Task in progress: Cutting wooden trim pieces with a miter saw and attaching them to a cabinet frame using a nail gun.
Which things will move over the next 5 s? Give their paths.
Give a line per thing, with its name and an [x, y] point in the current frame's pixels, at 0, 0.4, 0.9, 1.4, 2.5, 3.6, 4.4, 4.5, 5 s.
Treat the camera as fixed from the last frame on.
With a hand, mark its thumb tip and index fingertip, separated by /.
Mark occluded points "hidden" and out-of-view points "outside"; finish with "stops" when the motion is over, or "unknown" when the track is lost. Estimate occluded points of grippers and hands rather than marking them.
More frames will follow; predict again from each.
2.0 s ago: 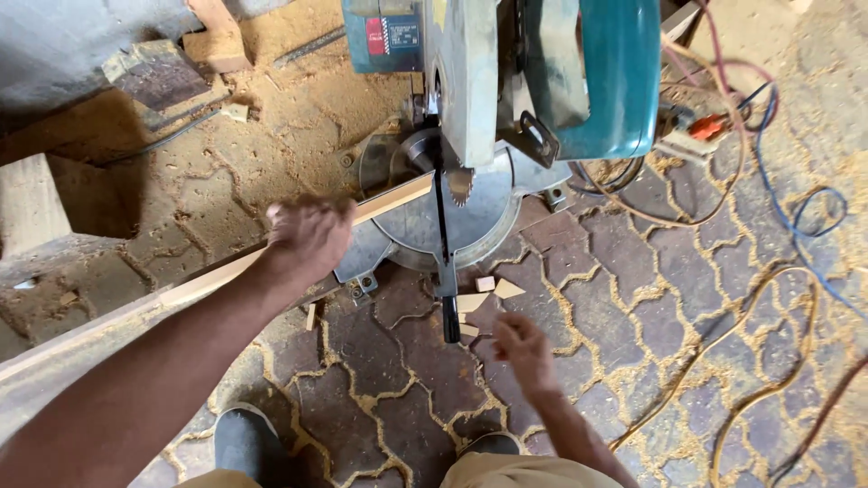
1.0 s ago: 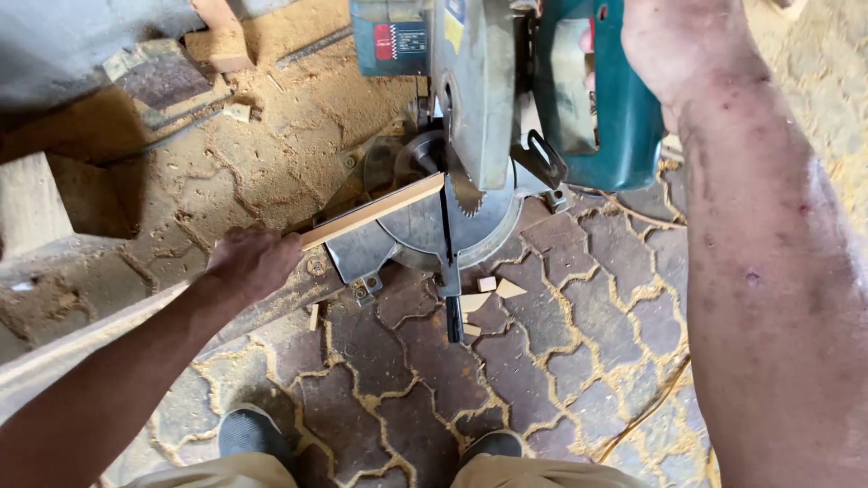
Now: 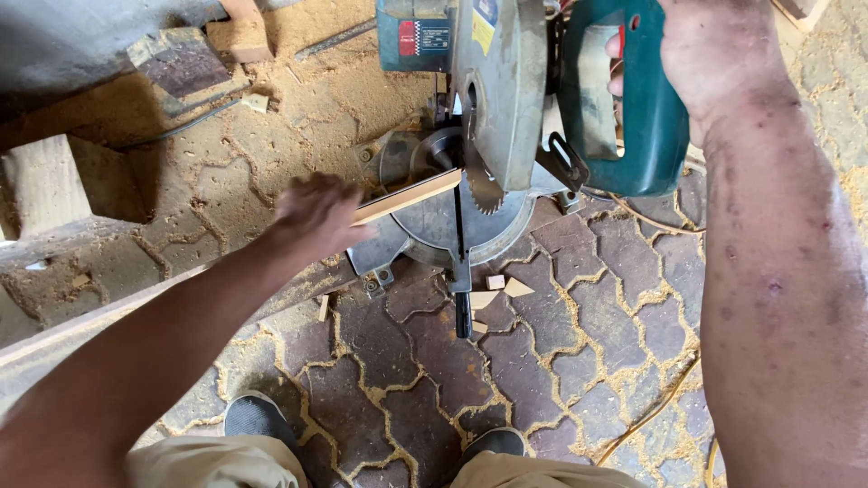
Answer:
mitered wooden trim strip: [317, 230] [329, 224] [323, 230] [327, 229] [326, 232] [323, 229] [326, 228] [324, 228] [336, 223]
teal and silver miter saw: [522, 115] [509, 115] [508, 123] [510, 126] [505, 138] [508, 132] [507, 135] [510, 137] [493, 151]
left hand: [370, 232]/[327, 216] [394, 223]/[360, 216] [324, 246]/[297, 241] [318, 236]/[302, 241] [323, 248]/[302, 245] [390, 194]/[385, 183] [385, 202]/[378, 212] [385, 199]/[379, 215] [394, 202]/[360, 217]
right hand: outside outside/[631, 8] outside/[625, 11] outside [652, 44]/[625, 37] [653, 13]/[627, 23] [652, 24]/[637, 31] [652, 43]/[643, 40] [619, 72]/[597, 72]

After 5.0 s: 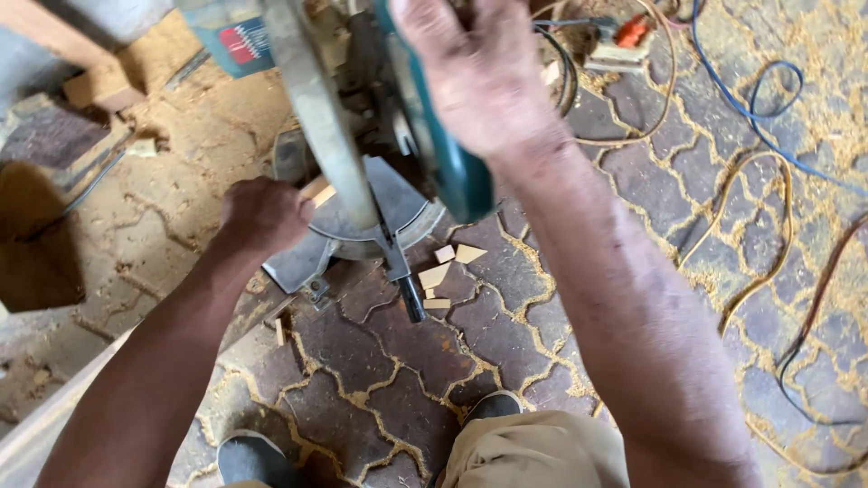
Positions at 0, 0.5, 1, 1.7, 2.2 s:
mitered wooden trim strip: [258, 244] [235, 271] [226, 269] [244, 255] [237, 245]
teal and silver miter saw: [366, 122] [399, 110] [401, 119] [373, 117] [338, 48]
left hand: [312, 204]/[282, 231] [296, 204]/[276, 199] [291, 208]/[271, 173] [303, 203]/[298, 195] [279, 303]/[255, 273]
right hand: outside [415, 91]/[429, 37] [414, 157]/[444, 90] [427, 155]/[438, 111] outside

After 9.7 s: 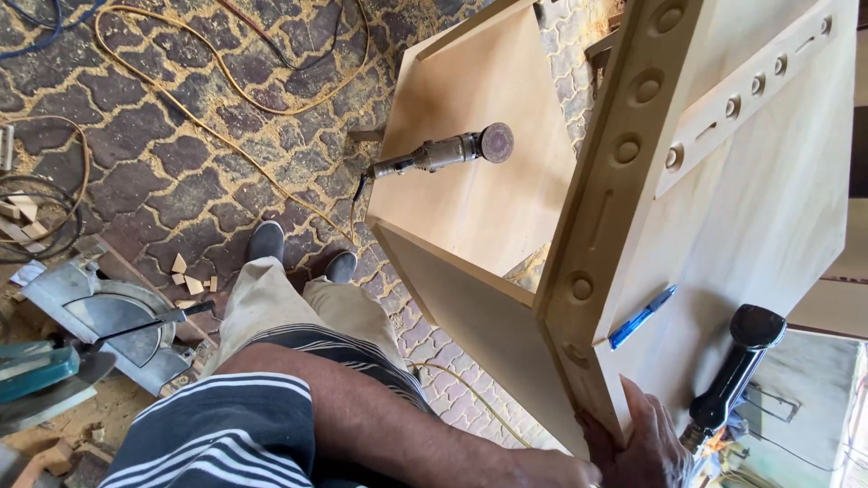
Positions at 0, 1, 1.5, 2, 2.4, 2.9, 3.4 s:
mitered wooden trim strip: hidden outside [586, 440] [586, 451] outside outside outside
right hand: [586, 421]/[620, 376] [580, 433]/[613, 416] [569, 403]/[586, 395] [578, 423]/[583, 399] [564, 434]/[578, 410] [657, 401]/[668, 361] [661, 345]/[668, 348]

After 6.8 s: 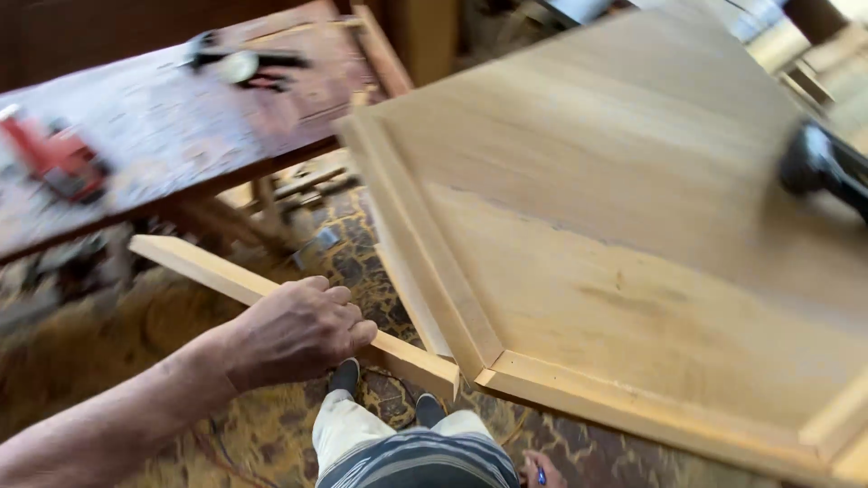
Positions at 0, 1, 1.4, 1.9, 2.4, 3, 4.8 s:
mitered wooden trim strip: [292, 309] [403, 226] [397, 221] [388, 213] [387, 213] [389, 217] [421, 433]
blue pen: [540, 474] [553, 419] [554, 417] [556, 401] [549, 396] [548, 397] outside
left hand: [357, 341]/[340, 336] [425, 319]/[432, 285] [424, 311]/[430, 278] [402, 277]/[407, 240] [400, 275]/[402, 241] [393, 254]/[414, 237] [419, 458]/[431, 450]
right hand: [523, 462]/[522, 453] [478, 393]/[543, 379] [479, 391]/[553, 378] [508, 394]/[552, 364] [487, 396]/[542, 360] [500, 394]/[544, 358] outside

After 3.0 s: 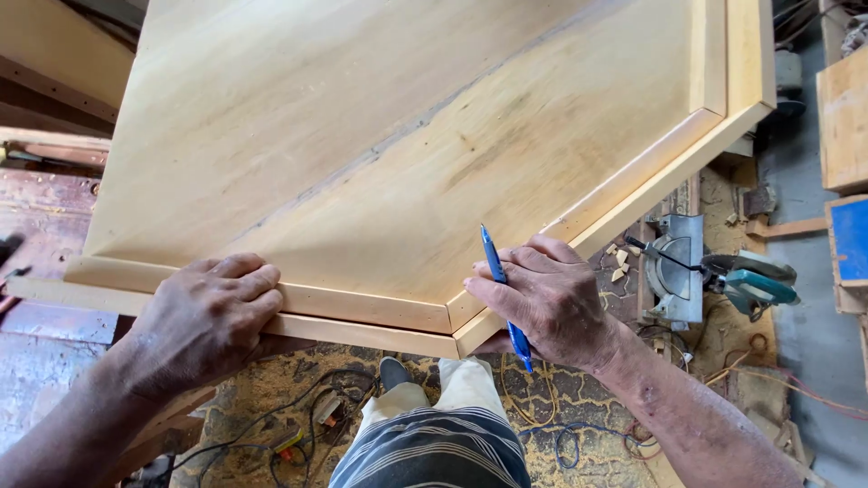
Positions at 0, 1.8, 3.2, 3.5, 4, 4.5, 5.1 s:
mitered wooden trim strip: [231, 317] [464, 393] outside outside outside [758, 114] [677, 219]
blue pen: [506, 298] [569, 458] [702, 361] [727, 288] [657, 280] [708, 290] [754, 299]
left hand: [277, 336]/[275, 303] [480, 410]/[483, 391] outside outside outside [755, 113]/[760, 113] [675, 220]/[683, 229]
right hand: [472, 340]/[471, 281] [556, 432]/[554, 413] [706, 342]/[697, 342] [732, 272]/[730, 279] [665, 264]/[653, 280] [589, 183]/[586, 190] [766, 294]/[763, 304]

